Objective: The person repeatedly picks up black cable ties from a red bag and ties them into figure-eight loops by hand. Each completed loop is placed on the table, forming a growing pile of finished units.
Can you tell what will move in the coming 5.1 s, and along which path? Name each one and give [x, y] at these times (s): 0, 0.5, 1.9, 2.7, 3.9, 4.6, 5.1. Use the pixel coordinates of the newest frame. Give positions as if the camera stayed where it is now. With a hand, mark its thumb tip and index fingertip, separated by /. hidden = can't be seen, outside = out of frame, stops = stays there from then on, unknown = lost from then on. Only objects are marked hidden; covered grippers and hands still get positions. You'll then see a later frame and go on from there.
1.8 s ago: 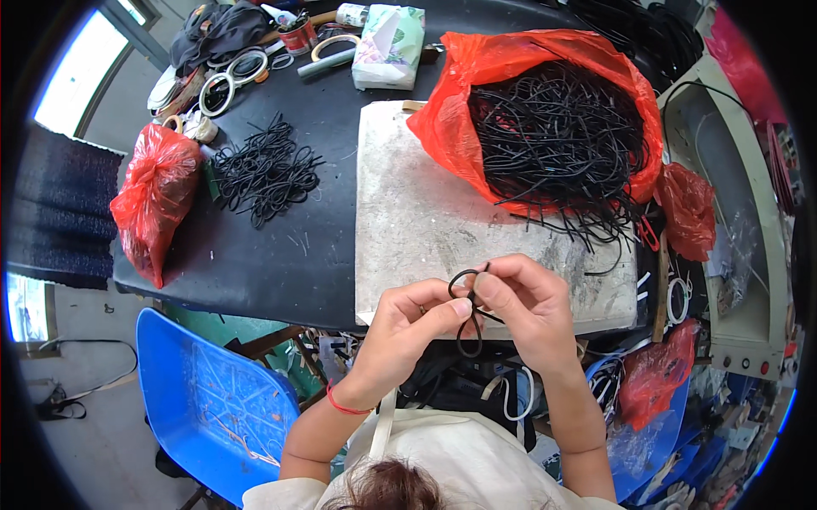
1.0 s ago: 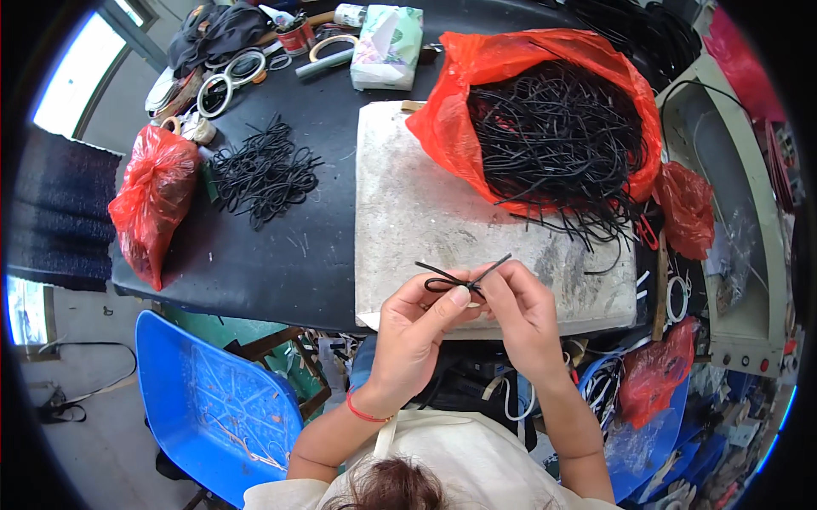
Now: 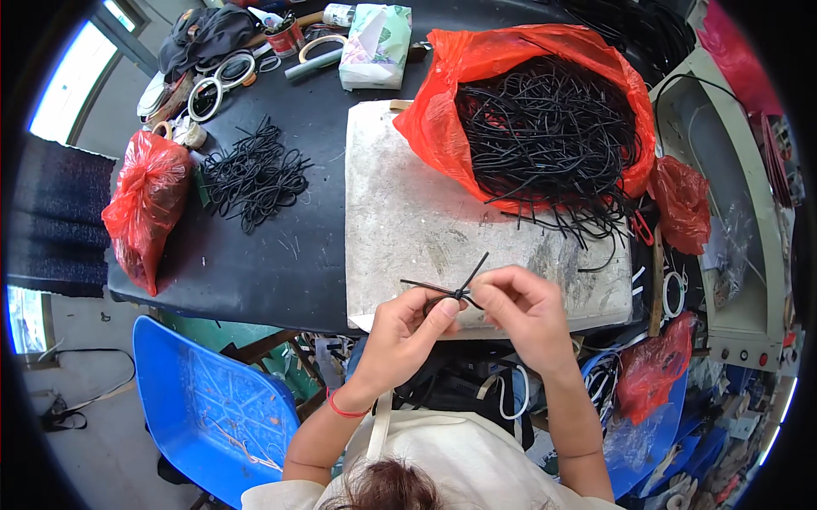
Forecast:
black cord: [460, 295] [456, 296] [312, 229] stops
black cord: hidden hidden [502, 240] [433, 259] [451, 279] [459, 277] [465, 299]
left hand: [451, 303]/[461, 296] [445, 303]/[457, 286] [453, 294]/[454, 277] [434, 275]/[442, 265] [441, 290]/[451, 272] [449, 291]/[453, 274] [456, 313]/[443, 278]
right hand: [479, 286]/[475, 286] [480, 293]/[472, 293] [486, 288]/[474, 272] [457, 283]/[449, 262] [477, 299]/[465, 283] [462, 287]/[470, 290] [469, 269]/[470, 272]

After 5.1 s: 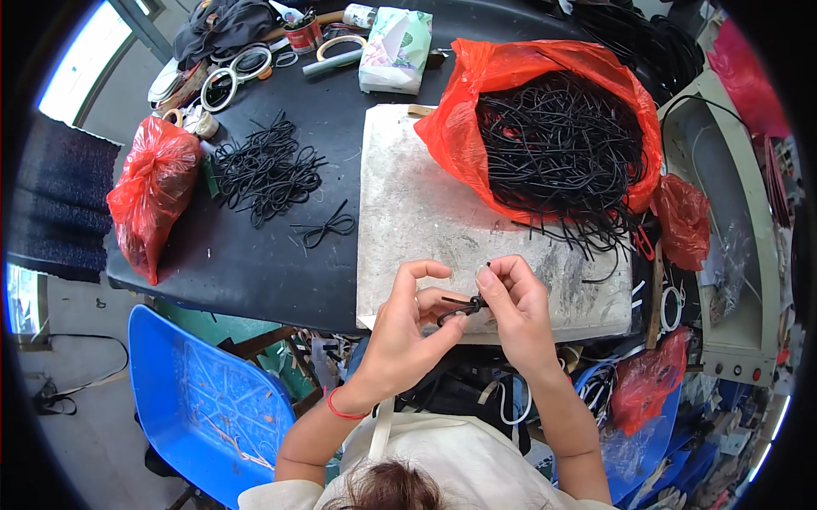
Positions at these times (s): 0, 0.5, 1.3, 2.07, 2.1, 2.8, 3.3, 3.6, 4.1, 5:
black cord: [475, 303] [488, 302] [469, 296] [473, 303] [474, 302] [470, 289] [473, 297] [479, 303] [480, 297] [343, 223]
left hand: [466, 317]/[454, 283] [477, 325]/[480, 314] [460, 303]/[463, 305] [471, 304]/[487, 303] [471, 303]/[486, 303] [456, 293]/[464, 283] [465, 306]/[466, 302] [475, 315]/[475, 309] [470, 311]/[470, 305] [340, 233]/[331, 219]
right hand: [480, 275]/[480, 277] [497, 263]/[497, 270] [482, 309]/[473, 296] [492, 280]/[479, 281] [494, 281]/[480, 283] [489, 291]/[481, 288] [488, 309]/[479, 297] [487, 291]/[486, 299] [509, 266]/[505, 281] [532, 248]/[539, 233]

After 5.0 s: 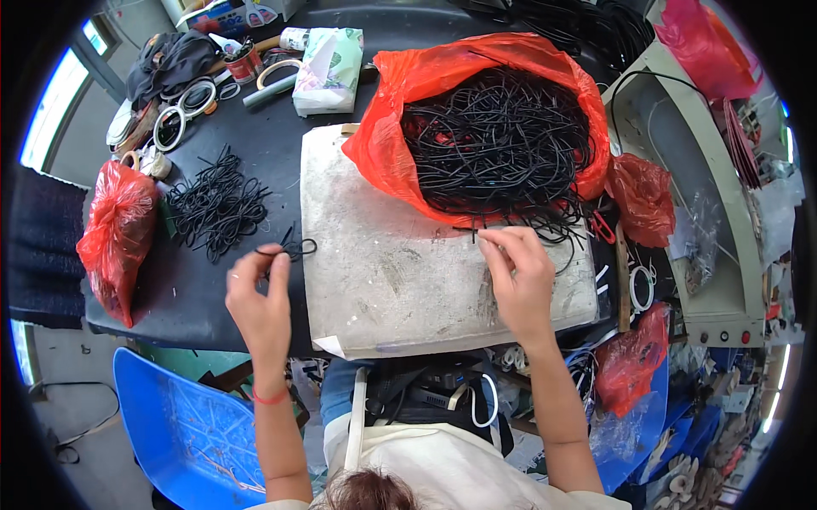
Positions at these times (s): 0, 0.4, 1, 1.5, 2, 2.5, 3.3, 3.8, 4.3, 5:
black cord: hidden hidden [433, 299] [394, 261] [405, 285] [394, 299] [408, 298] [401, 295] [406, 311] [427, 313]
left hand: [287, 261]/[277, 248] [389, 292]/[389, 273] [398, 330]/[406, 320] [399, 308]/[410, 301] [399, 301]/[411, 288] [384, 296]/[399, 293] [398, 314]/[406, 291] [389, 303]/[395, 287] [410, 319]/[402, 296] [424, 329]/[431, 319]
right hand: [478, 252]/[483, 235] [476, 220]/[478, 213] [485, 279]/[486, 267] [438, 287]/[440, 276] [422, 308]/[419, 296] [436, 312]/[430, 298] [426, 303]/[420, 292] [414, 321]/[408, 312] [414, 300]/[422, 285] [437, 272]/[434, 276]

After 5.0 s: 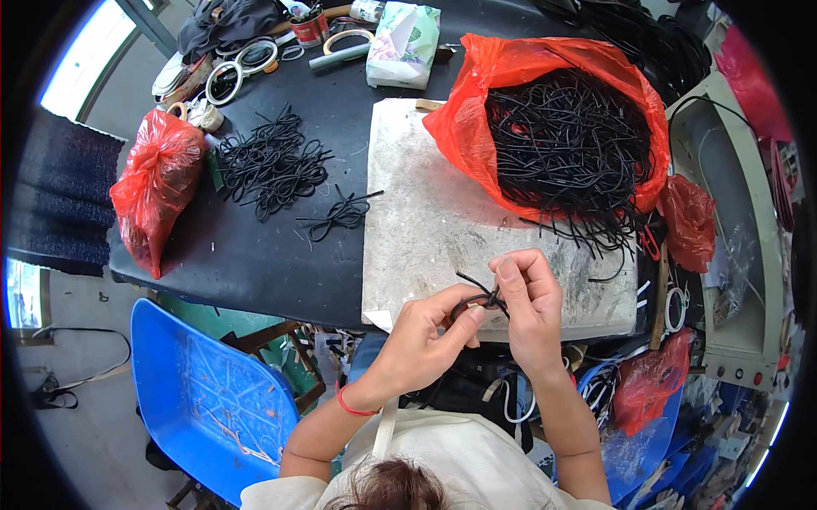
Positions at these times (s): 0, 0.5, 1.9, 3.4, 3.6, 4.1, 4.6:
black cord: [489, 300] [493, 294] [509, 296] [488, 276] [470, 263] [489, 301] [474, 279]
left hand: [482, 314]/[489, 306] [484, 307]/[487, 302] [500, 313]/[497, 303] [476, 277]/[481, 275] [473, 265]/[484, 256] [487, 295]/[493, 308] [471, 285]/[483, 276]
right hand: [507, 259]/[501, 263] [511, 258]/[500, 265] [514, 256]/[521, 285] [497, 296]/[486, 288] [506, 290]/[502, 284] [509, 273]/[497, 284] [539, 251]/[506, 256]

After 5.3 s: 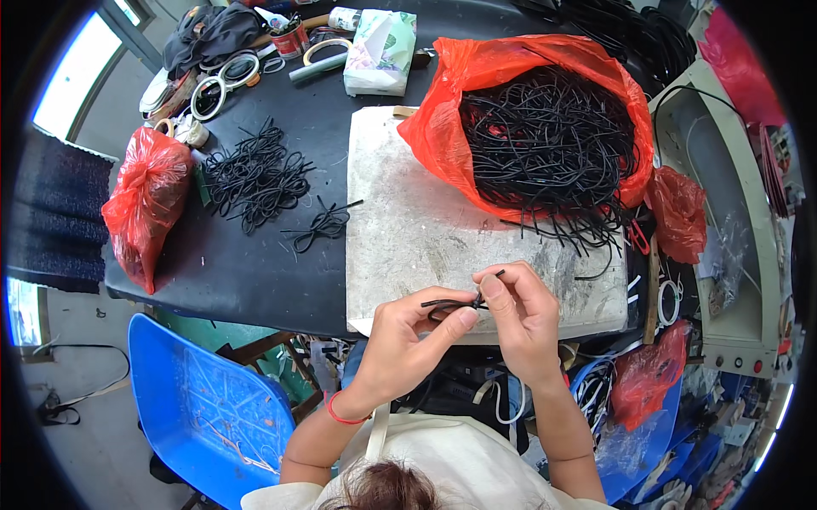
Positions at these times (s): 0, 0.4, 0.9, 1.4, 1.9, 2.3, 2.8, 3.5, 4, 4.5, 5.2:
black cord: [476, 303] [477, 311] [480, 308] [472, 289] [469, 290] [464, 288] [464, 292] [465, 290] [460, 295] [469, 309] [462, 301]
left hand: [470, 318]/[472, 298] [472, 329]/[470, 311] [475, 321]/[470, 315] [470, 306]/[469, 299] [459, 301]/[459, 297] [450, 294]/[460, 294] [459, 298]/[458, 292] [454, 296]/[454, 293] [457, 300]/[459, 289] [470, 321]/[469, 314] [452, 301]/[460, 303]
right hand: [485, 283]/[485, 285] [481, 289]/[490, 294] [481, 275]/[485, 285] [475, 276]/[485, 289] [482, 292]/[478, 294] [483, 287]/[478, 290] [471, 285]/[473, 293] [475, 302]/[467, 294] [483, 296]/[475, 291] [474, 291]/[481, 303] [473, 303]/[477, 302]

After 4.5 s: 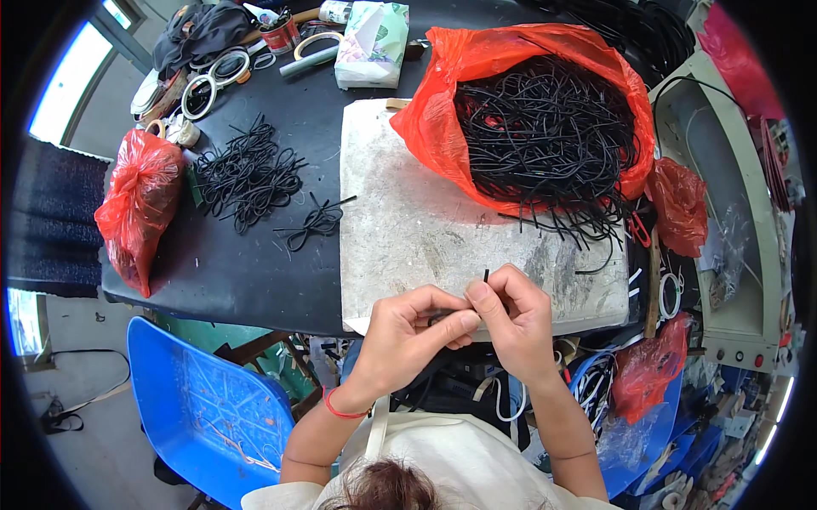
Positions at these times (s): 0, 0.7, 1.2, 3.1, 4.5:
black cord: [467, 306] [460, 298] [464, 286] [340, 221] [314, 214]
left hand: [469, 318]/[468, 311] [450, 298]/[459, 300] [389, 289]/[388, 274] [348, 242]/[346, 223] [421, 269]/[434, 259]
right hand: [473, 288]/[480, 300] [472, 300]/[476, 299] [512, 289]/[517, 279] [541, 252]/[544, 242] [452, 277]/[445, 260]

